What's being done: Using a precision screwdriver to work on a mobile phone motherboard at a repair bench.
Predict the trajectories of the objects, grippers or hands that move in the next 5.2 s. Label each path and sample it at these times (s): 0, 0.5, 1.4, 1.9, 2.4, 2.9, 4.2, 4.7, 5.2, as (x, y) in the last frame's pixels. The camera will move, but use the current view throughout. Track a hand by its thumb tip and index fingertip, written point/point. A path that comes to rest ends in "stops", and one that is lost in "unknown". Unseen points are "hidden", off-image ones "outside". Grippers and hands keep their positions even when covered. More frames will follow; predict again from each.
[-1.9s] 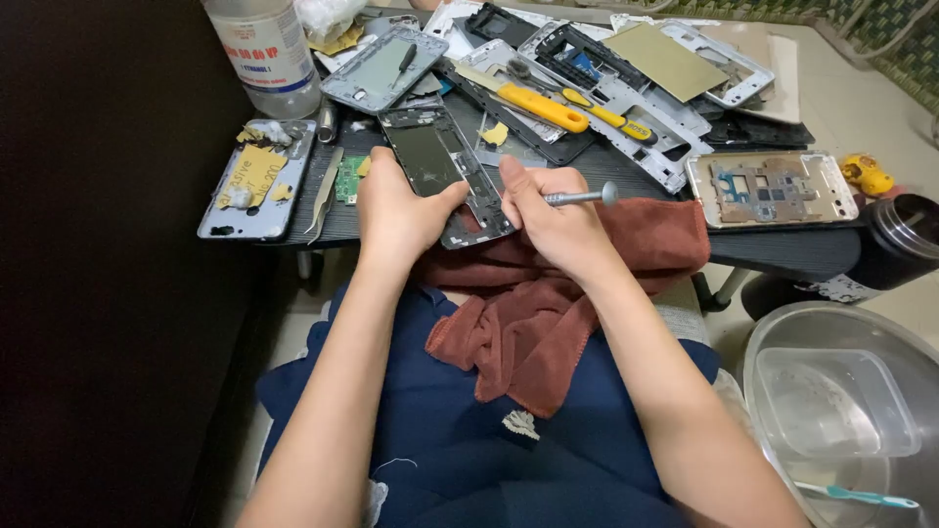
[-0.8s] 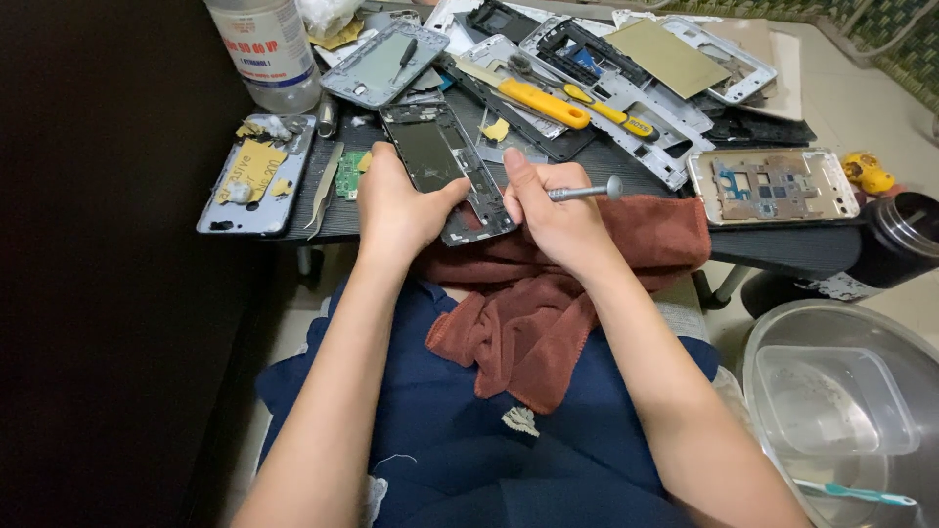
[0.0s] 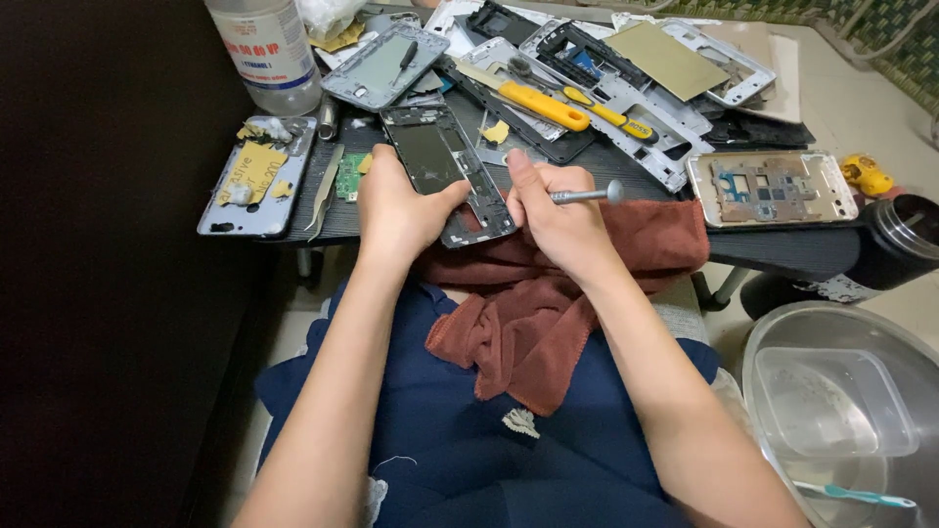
right hand: (510, 150)/(514, 225) (527, 138)/(515, 207) (506, 153)/(516, 229) (519, 145)/(519, 220) (512, 150)/(523, 229) (514, 150)/(517, 226) (516, 151)/(522, 231) (529, 145)/(528, 225) (519, 147)/(529, 230)

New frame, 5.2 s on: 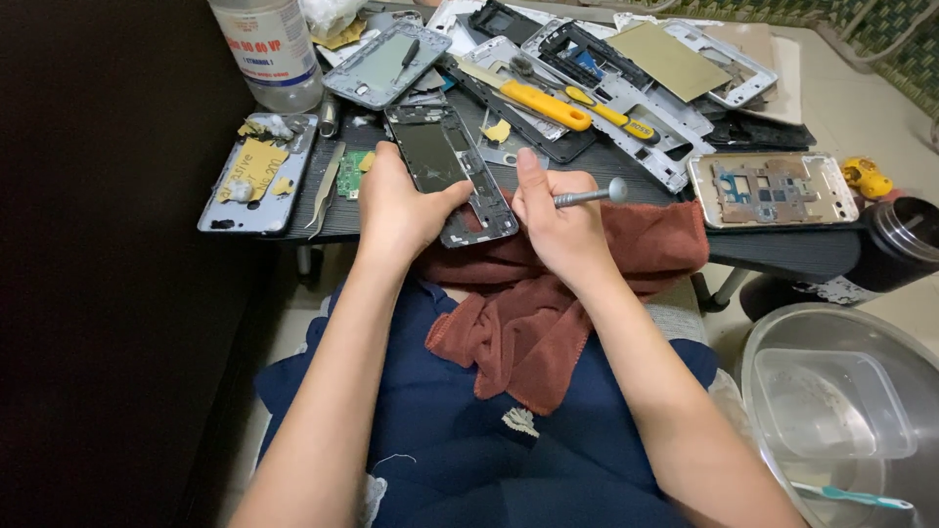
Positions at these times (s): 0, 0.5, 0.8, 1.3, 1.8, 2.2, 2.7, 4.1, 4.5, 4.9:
right hand: (522, 146)/(530, 230) (529, 144)/(533, 226) (524, 147)/(531, 228) (524, 148)/(532, 230) (525, 145)/(534, 229) (536, 142)/(541, 223) (523, 149)/(530, 229) (534, 146)/(539, 231) (541, 142)/(544, 225) (523, 149)/(530, 232)

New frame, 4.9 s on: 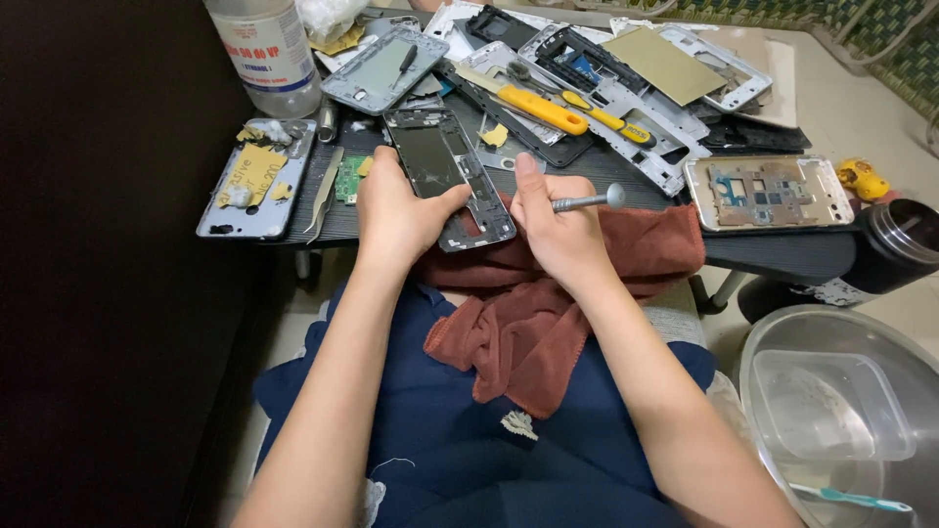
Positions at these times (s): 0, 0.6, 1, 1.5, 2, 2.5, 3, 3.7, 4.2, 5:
right hand: (520, 154)/(528, 236) (536, 148)/(536, 228) (526, 150)/(534, 230) (537, 148)/(536, 229) (528, 150)/(538, 232) (540, 148)/(540, 229) (535, 147)/(537, 230) (530, 150)/(535, 229) (533, 151)/(537, 233) (524, 152)/(535, 233)

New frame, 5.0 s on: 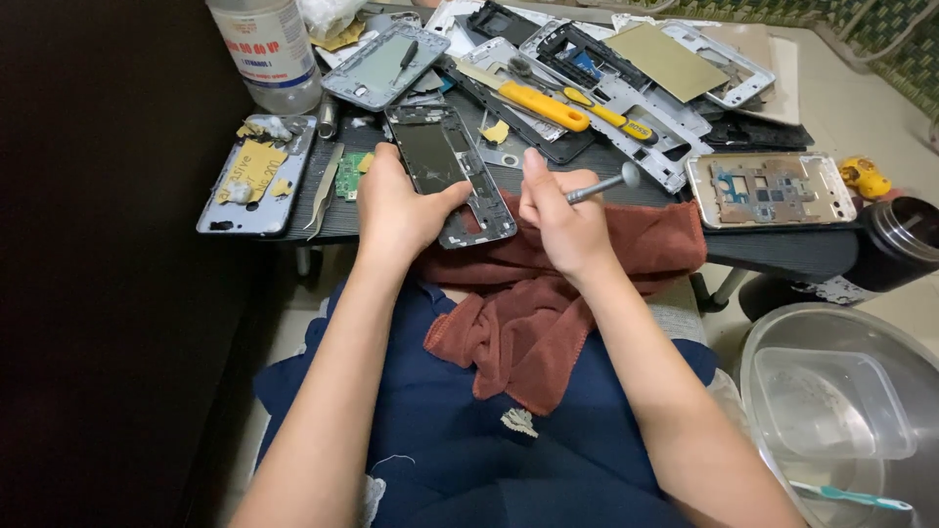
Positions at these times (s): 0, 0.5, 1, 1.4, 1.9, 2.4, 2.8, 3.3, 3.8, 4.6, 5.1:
right hand: (525, 148)/(535, 230) (531, 148)/(535, 232) (535, 146)/(538, 231) (539, 141)/(538, 223) (532, 144)/(534, 229) (529, 145)/(534, 230) (534, 145)/(535, 229) (543, 140)/(533, 226) (533, 145)/(532, 229) stops

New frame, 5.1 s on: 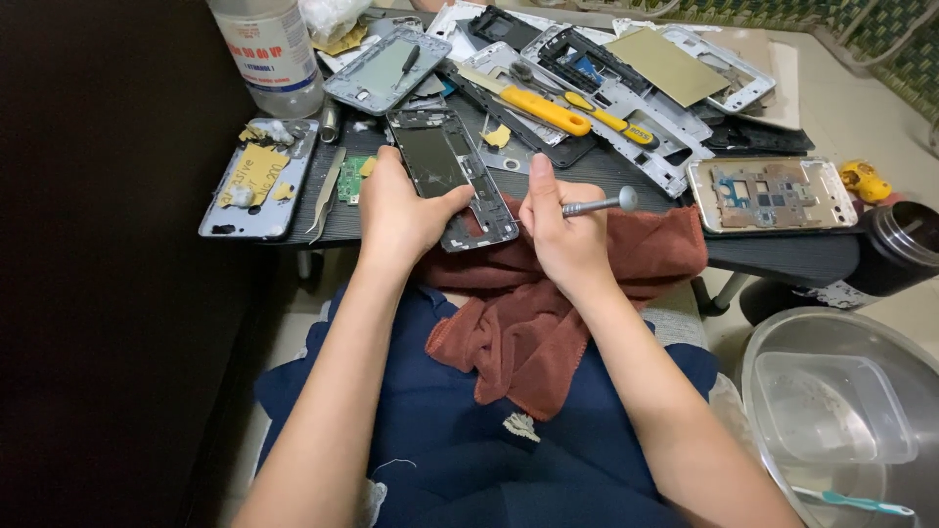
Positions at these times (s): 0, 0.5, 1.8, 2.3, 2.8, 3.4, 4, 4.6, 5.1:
gray precision screwdriver: (575, 210) (569, 219) (580, 196) (575, 156) (562, 162) (560, 171) (567, 179) (554, 186) (554, 186)
right hand: (537, 157)/(527, 239) (533, 165)/(520, 241) (526, 145)/(519, 224) (511, 123)/(511, 183) (494, 135)/(501, 197) (491, 141)/(501, 207) (499, 145)/(504, 213) (487, 154)/(499, 216) (488, 153)/(501, 219)

